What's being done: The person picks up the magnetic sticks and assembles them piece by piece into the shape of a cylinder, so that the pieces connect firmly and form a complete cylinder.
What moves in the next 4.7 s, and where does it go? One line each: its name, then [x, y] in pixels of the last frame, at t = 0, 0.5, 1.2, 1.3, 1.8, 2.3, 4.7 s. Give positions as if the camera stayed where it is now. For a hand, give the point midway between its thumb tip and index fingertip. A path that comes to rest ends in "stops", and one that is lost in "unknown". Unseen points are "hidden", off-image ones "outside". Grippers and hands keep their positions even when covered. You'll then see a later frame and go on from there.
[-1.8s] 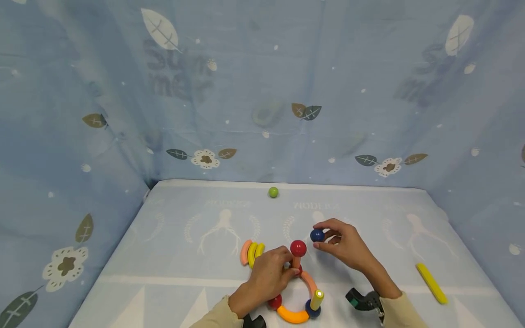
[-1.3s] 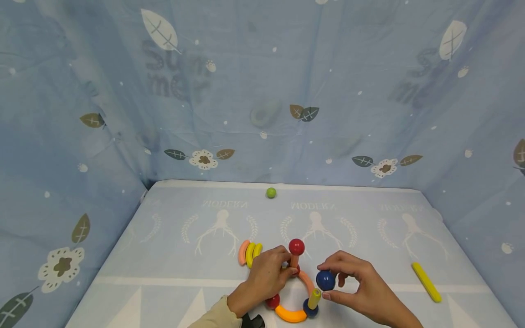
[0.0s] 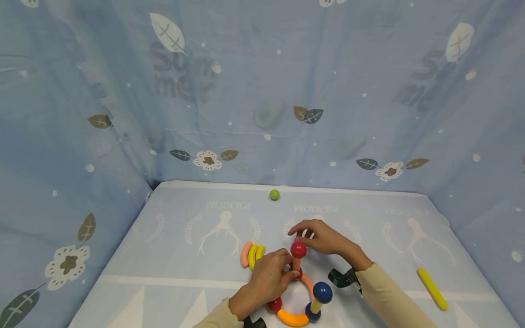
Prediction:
yellow curved magnetic stick: [260, 252] [262, 253] [286, 233] [287, 235] [306, 240] [325, 257] [321, 261]
yellow straight magnetic stick: [432, 289] [432, 289] [432, 289] [432, 289] [432, 289] [432, 289] [370, 311]
right hand: [291, 240] [265, 250] [289, 237] [288, 238] [305, 244] [318, 257] [350, 317]

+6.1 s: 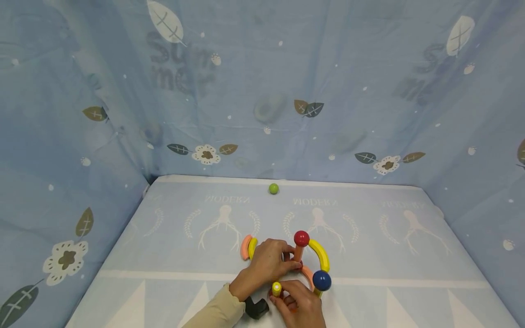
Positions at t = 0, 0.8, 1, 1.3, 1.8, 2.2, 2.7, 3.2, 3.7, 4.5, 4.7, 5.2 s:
green magnetic ball: [274, 189] [274, 189] [274, 189] [274, 189] [274, 189] [274, 194] [268, 210] [276, 263] [280, 278] [282, 275] stops
left hand: [297, 261] [297, 262] [297, 262] [292, 260] [270, 196] [274, 196] [273, 214] [283, 275] [287, 292] [274, 254] [256, 243] [255, 250]
right hand: [270, 293] [293, 311] [314, 304] [309, 296] stops

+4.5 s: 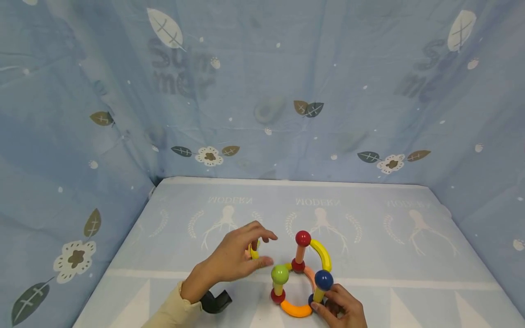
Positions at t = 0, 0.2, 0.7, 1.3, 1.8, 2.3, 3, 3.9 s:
yellow curved magnetic stick: [253, 251] [254, 255] [259, 247] [275, 240] [279, 248] [283, 248] stops
left hand: [274, 254] [257, 243] [256, 250] [277, 239] [284, 248] [280, 240] [250, 266] unknown

